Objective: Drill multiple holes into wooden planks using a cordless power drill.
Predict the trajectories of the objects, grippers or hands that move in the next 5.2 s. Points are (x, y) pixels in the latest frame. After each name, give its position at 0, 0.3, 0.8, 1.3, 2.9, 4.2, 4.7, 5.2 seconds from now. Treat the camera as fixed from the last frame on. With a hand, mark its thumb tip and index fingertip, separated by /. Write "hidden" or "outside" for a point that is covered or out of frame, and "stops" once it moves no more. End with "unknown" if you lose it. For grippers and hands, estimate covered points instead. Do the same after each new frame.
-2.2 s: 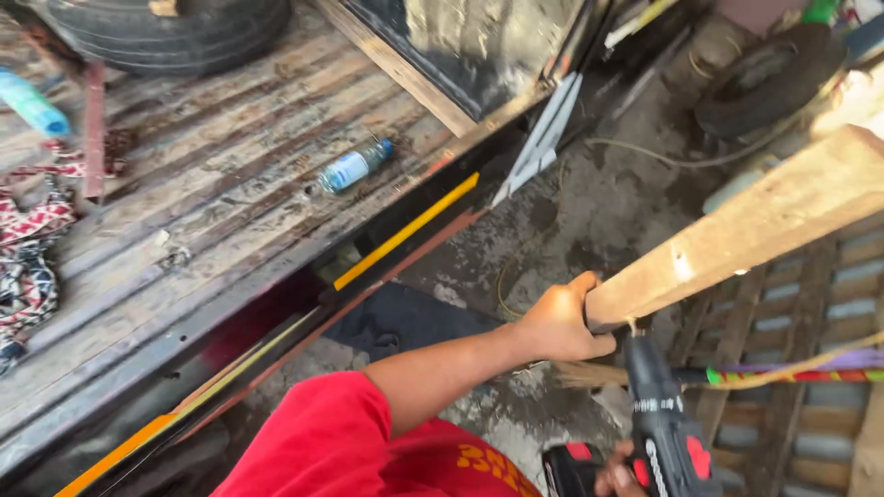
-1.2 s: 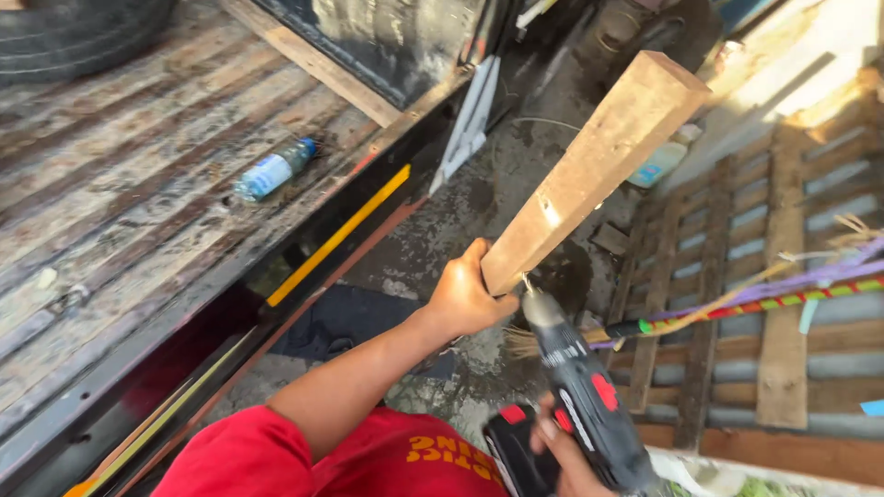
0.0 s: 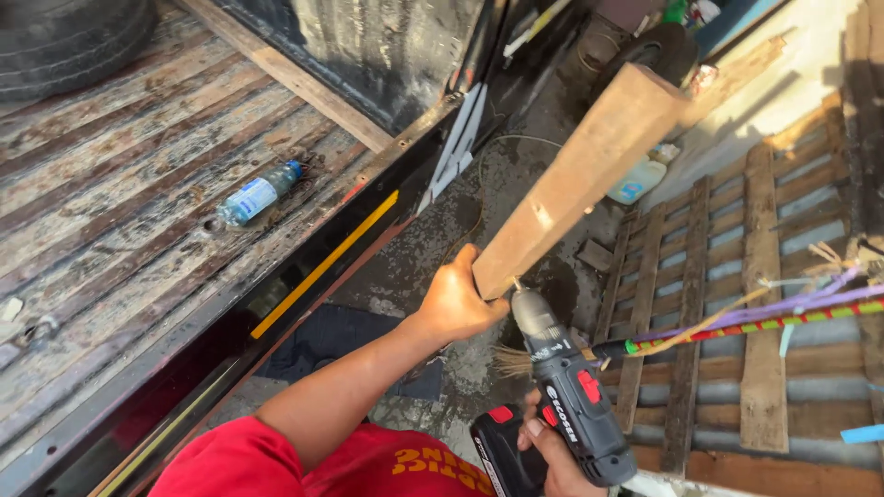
long wooden plank: (504, 260) (493, 248) (480, 244) (475, 229) (359, 255) (645, 344) (658, 309) (708, 291)
black and red cordless drill: (572, 392) (571, 368) (562, 357) (560, 374) (561, 421) outside (677, 450) (774, 442)
left hand: (503, 298)/(483, 265) (490, 288)/(472, 257) (475, 287)/(454, 253) (475, 266)/(453, 235) (410, 295)/(387, 280) (642, 378)/(638, 364) (654, 338)/(648, 315) (698, 317)/(686, 286)
right hand: (527, 423)/(535, 395) (540, 404)/(544, 376) (532, 395)/(533, 370) (525, 408)/(531, 380) (554, 463)/(555, 428) outside (647, 453)/(650, 452) (743, 453)/(737, 424)

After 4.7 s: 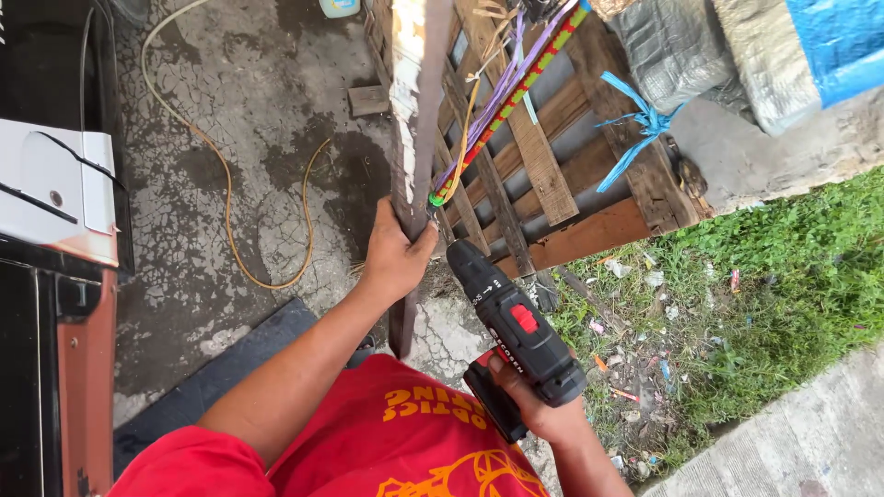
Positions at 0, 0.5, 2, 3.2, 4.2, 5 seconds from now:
long wooden plank: (410, 186) (427, 144) (326, 163) (327, 124) (358, 124) (350, 143)
black and red cordless drill: (517, 331) (575, 283) (588, 315) (600, 287) (594, 290) (581, 295)
left hand: (430, 224)/(408, 200) (439, 189)/(404, 154) (309, 84)/(296, 85) (360, 129)/(352, 118) (340, 135)/(367, 139) (335, 136)/(358, 141)
right hand: (496, 365)/(498, 356) (556, 332)/(539, 286) (559, 347)/(558, 316) (566, 322)/(563, 294) (567, 326)/(561, 294) (555, 331)/(548, 298)

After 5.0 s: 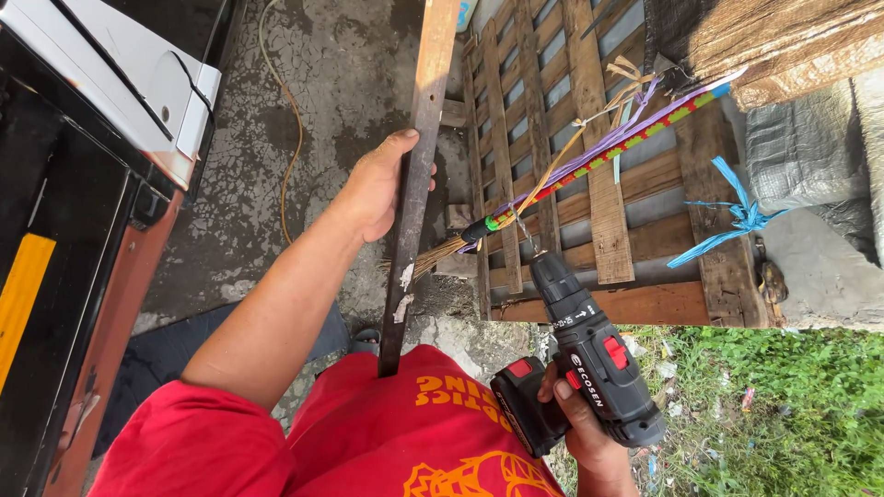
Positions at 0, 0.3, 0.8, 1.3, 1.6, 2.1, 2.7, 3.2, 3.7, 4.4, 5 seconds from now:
long wooden plank: (423, 145) (441, 150) (483, 188) (599, 276) (648, 326) (717, 360) (667, 342) (615, 323) (592, 316) (555, 299) (532, 305)
black and red cordless drill: (597, 359) (596, 368) (627, 432) outside outside outside outside outside (678, 439) (607, 373) (609, 370)
left hand: (412, 135)/(430, 145) (425, 154)/(440, 172) (475, 225)/(472, 210) (580, 304)/(570, 303) (630, 352)/(617, 348) (715, 393)/(694, 362) (669, 363)/(645, 333) (612, 333)/(599, 335) (583, 327)/(580, 308) (553, 306)/(553, 292) (526, 298)/(526, 302)
right hand: (560, 386)/(562, 351) (558, 392)/(561, 354) (585, 440)/(594, 390) outside/(665, 486) outside outside outside outside (670, 451)/(667, 443) (596, 376)/(593, 372) (597, 372)/(594, 370)

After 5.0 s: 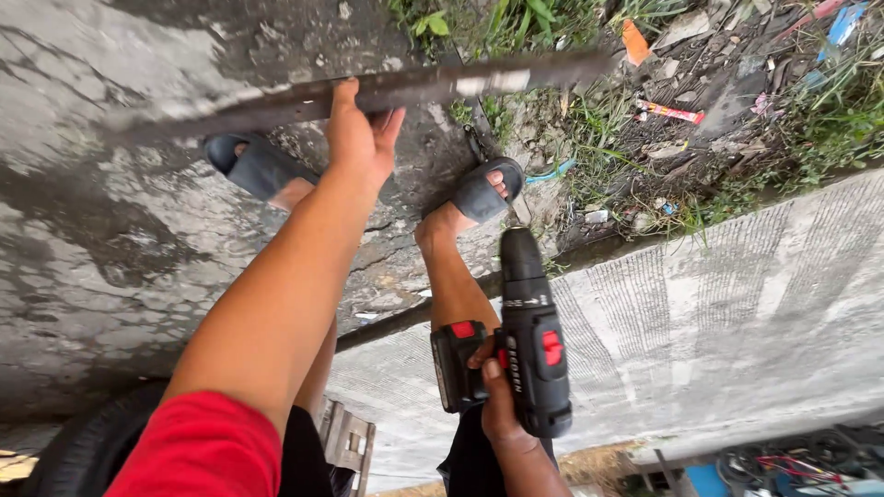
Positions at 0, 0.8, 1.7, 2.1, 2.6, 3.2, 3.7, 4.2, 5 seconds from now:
long wooden plank: (380, 91) (399, 48) (427, 46) (418, 36) (417, 39) (403, 75) (415, 54) (432, 43) (458, 60)
black and red cordless drill: (533, 345) (533, 342) (526, 319) (523, 327) (524, 314) (519, 324) (501, 289) stops
left hand: (350, 80)/(364, 83) (413, 14)/(453, 40) (398, 80)/(404, 37) (379, 62)/(394, 25) (379, 49)/(385, 37) (373, 112)/(376, 73) (371, 77)/(373, 55) (388, 75)/(388, 62) (396, 89)/(400, 74)
right hand: (492, 363)/(489, 351) (490, 365)/(487, 349) (491, 346)/(494, 329) (488, 351)/(489, 333) (483, 341)/(495, 313) (480, 343)/(495, 313) (468, 327)/(476, 315) (468, 333)/(477, 315) (471, 326)/(476, 314)

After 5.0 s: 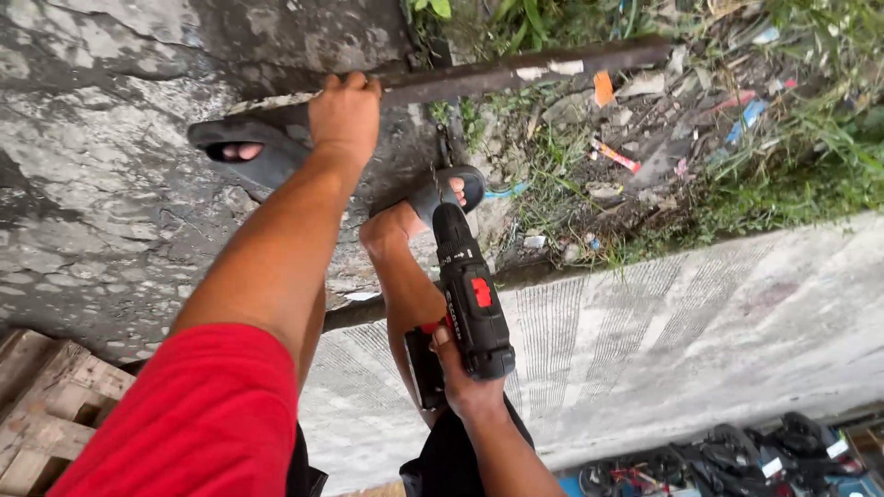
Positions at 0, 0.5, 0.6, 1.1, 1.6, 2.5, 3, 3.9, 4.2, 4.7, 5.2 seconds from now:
long wooden plank: (435, 84) (467, 79) (453, 124) (453, 124) (453, 124) (476, 91) (453, 107) stops
black and red cordless drill: (470, 294) (476, 283) (480, 270) (458, 240) (469, 212) (480, 237) (473, 223) (476, 205) (475, 207) (467, 250) (454, 268)
left hand: (366, 100)/(371, 86) (362, 107)/(372, 75) (379, 119)/(371, 67) (438, 215)/(456, 220) (444, 187)/(458, 171) (375, 121)/(379, 100) (431, 160)/(420, 155) (457, 182)/(477, 193) (458, 186)/(476, 193) (423, 203)/(474, 191) (423, 186)/(435, 201)
right hand: (438, 334)/(442, 322) (440, 323)/(449, 310) (441, 310)/(449, 302) (436, 272)/(455, 260) (446, 249)/(456, 243) (449, 264)/(457, 253) (447, 252)/(457, 253) (450, 240)/(464, 232) (449, 244)/(467, 228) (443, 289)/(443, 279) (427, 306)/(429, 288)

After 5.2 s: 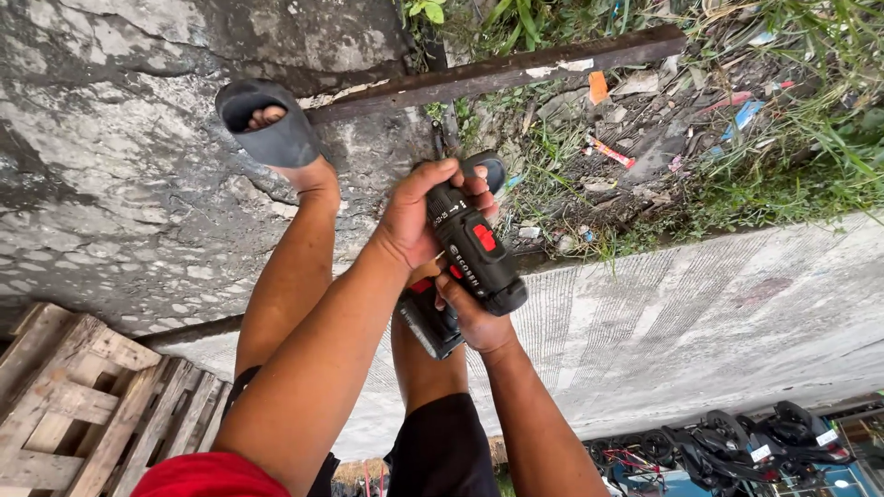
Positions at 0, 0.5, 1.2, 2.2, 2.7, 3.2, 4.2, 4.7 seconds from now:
black and red cordless drill: (472, 248) (478, 196) (473, 170) (477, 166) (479, 163) (476, 163) (484, 160) (487, 162)
left hand: (446, 163)/(456, 180) (477, 167)/(478, 153) (485, 181)/(449, 131) (485, 174)/(452, 126) (487, 172)/(454, 123) (479, 165)/(467, 125) (489, 158)/(491, 132) (492, 158)/(495, 139)
right hand: (441, 286)/(443, 268) (450, 234)/(457, 219) (452, 217)/(464, 211) (459, 212)/(471, 203) (463, 211)/(477, 203) stops

